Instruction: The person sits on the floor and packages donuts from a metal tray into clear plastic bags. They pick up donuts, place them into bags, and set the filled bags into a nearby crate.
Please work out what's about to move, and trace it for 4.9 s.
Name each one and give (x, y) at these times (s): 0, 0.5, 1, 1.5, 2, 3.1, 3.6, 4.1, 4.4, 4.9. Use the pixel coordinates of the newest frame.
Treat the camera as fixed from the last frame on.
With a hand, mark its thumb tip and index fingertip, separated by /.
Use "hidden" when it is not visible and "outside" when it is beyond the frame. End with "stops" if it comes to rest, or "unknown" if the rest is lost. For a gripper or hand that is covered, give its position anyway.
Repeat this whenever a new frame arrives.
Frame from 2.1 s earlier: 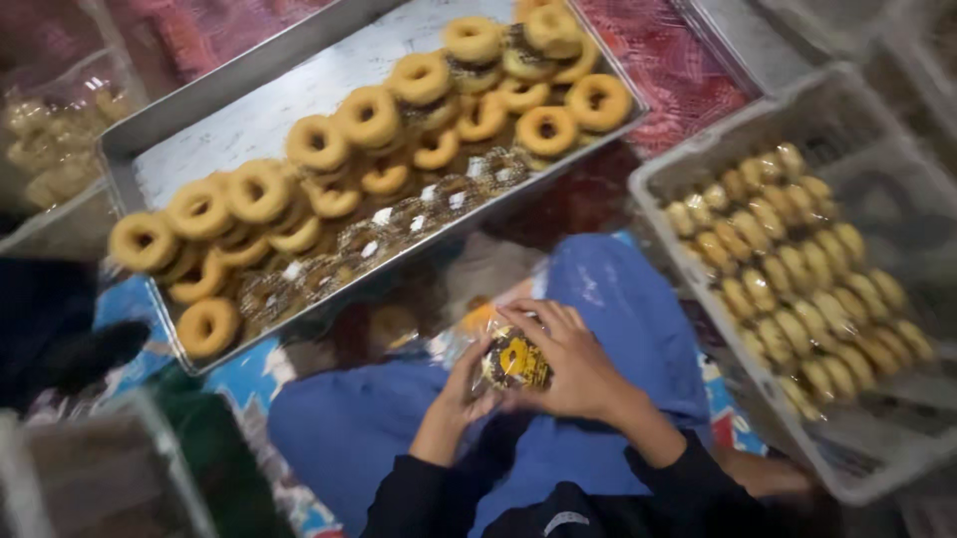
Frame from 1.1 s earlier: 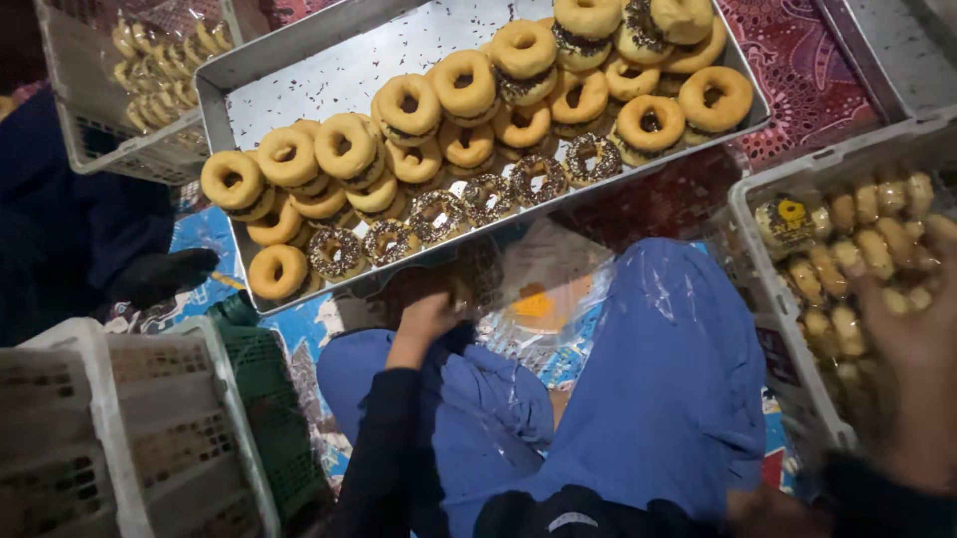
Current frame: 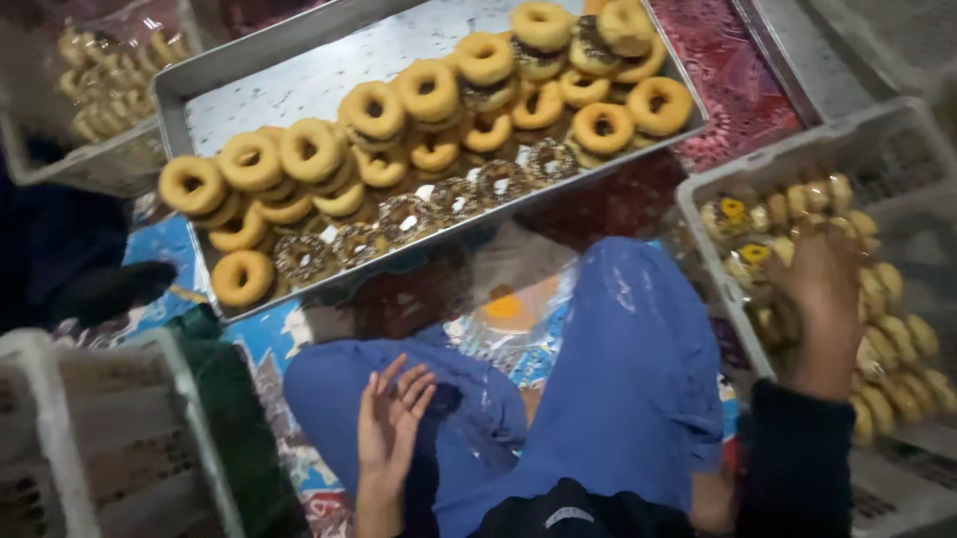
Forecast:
chocolate sprinkle donut: (242, 278) (242, 278) (242, 278) (209, 306) (305, 414) (428, 456) (401, 438) (339, 422) (354, 445) (344, 402)
clear plastic bag with yellow label: hidden hidden (479, 288) (214, 430) (278, 385) (411, 449) (395, 433) (337, 424) (356, 443) (345, 401)
left hand: (376, 374)/(411, 357) (342, 411)/(370, 395) (504, 349)/(496, 317) (169, 455)/(180, 439) (259, 403)/(248, 374) (406, 417)/(411, 400) (369, 414)/(382, 402) (275, 438)/(277, 401) (298, 414)/(317, 405) (303, 419)/(306, 425)
right hand: (734, 260)/(772, 232) (493, 279)/(496, 270) (478, 339)/(469, 294) (205, 321)/(162, 290) (304, 436)/(298, 354) (368, 426)/(348, 396) (465, 328)/(467, 313) (360, 440)/(370, 338) (406, 410)/(382, 376) (378, 380)/(384, 399)

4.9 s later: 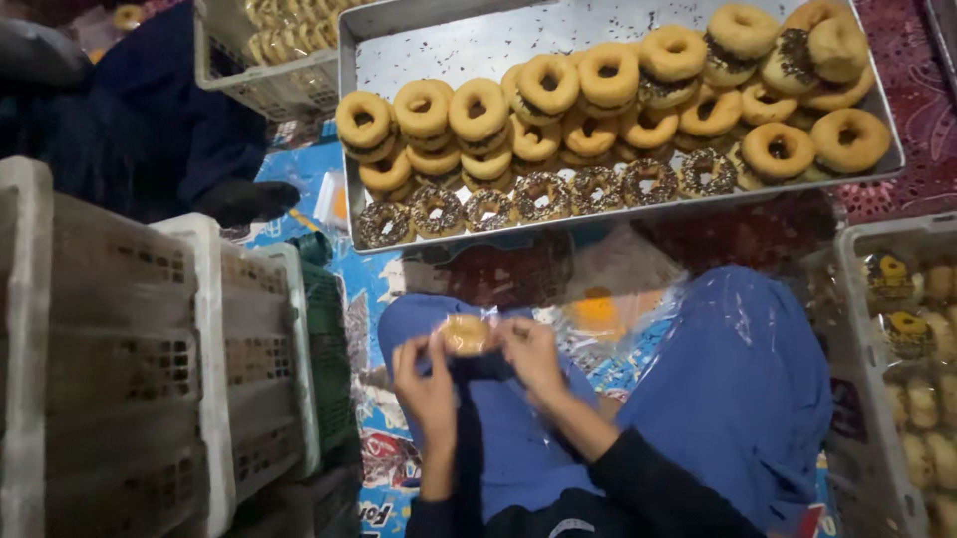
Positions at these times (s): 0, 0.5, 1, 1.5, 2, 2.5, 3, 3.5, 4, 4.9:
chocolate sprinkle donut: (465, 335) (492, 296) (512, 266) (512, 266) (512, 266) (512, 266) (512, 266) (512, 266) (512, 266) hidden
clear plastic bag with yellow label: (467, 335) (492, 296) (512, 266) (512, 266) (512, 266) (512, 266) (512, 266) (512, 266) (512, 266) hidden
chocolate sprinkle donut: (778, 151) (778, 151) (778, 151) (790, 139) (598, 302) (581, 354) (554, 371) (517, 330) (471, 321) hidden
clear plastic bag with yellow label: hidden hidden (680, 249) (546, 270) (589, 292) (581, 348) (559, 359) (514, 318) (472, 323) hidden
left hand: (435, 338)/(435, 345) (502, 274)/(490, 282) (656, 305)/(659, 279) (512, 260)/(530, 258) (538, 270)/(552, 249) (546, 303)/(555, 286) (540, 329)/(548, 320) (474, 335)/(460, 305) (448, 326)/(441, 333) (586, 272)/(569, 262)
right hand: (493, 326)/(493, 345) (593, 272)/(595, 261) (641, 306)/(644, 265) (762, 146)/(793, 77) (603, 332)/(656, 268) (576, 328)/(566, 303) (604, 295)/(611, 284) (506, 341)/(528, 268) (503, 322)/(501, 332) (610, 289)/(615, 275)

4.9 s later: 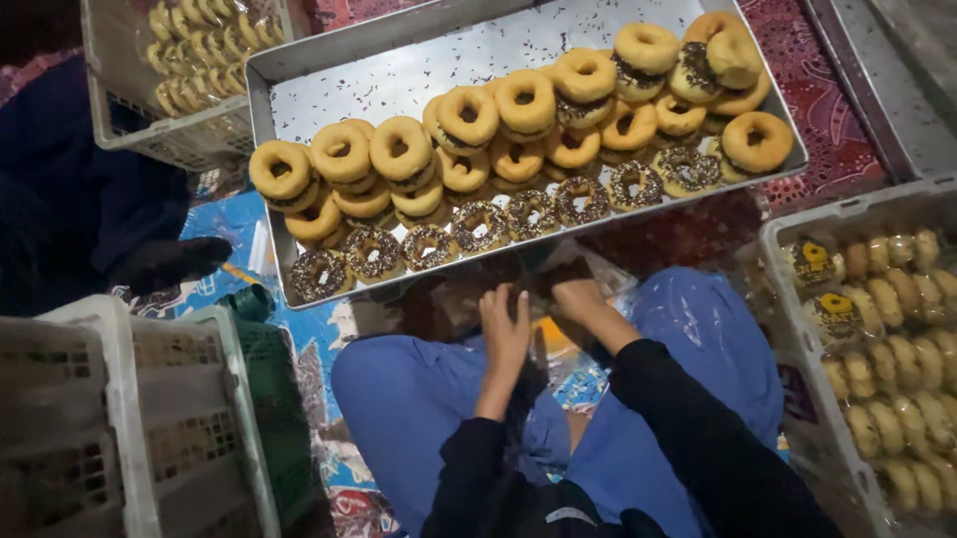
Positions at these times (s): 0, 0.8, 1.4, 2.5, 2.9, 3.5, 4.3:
chocolate sprinkle donut: (757, 140) (757, 140) (757, 140) (626, 301) (507, 327) (555, 420) (545, 423)
clear plastic bag with yellow label: hidden hidden (693, 272) (503, 297) (495, 312) (556, 414) (541, 417)
left hand: (525, 298)/(508, 289) (523, 322)/(510, 307) (558, 299)/(557, 305) (470, 295)/(493, 283) (469, 315)/(476, 283) (543, 368)/(549, 350) (519, 390)/(524, 387)
right hand: (552, 309)/(555, 294) (565, 306)/(566, 301) (686, 302)/(682, 279) (648, 329)/(701, 228) (538, 375)/(547, 325) (552, 381)/(541, 358) (547, 402)/(526, 381)

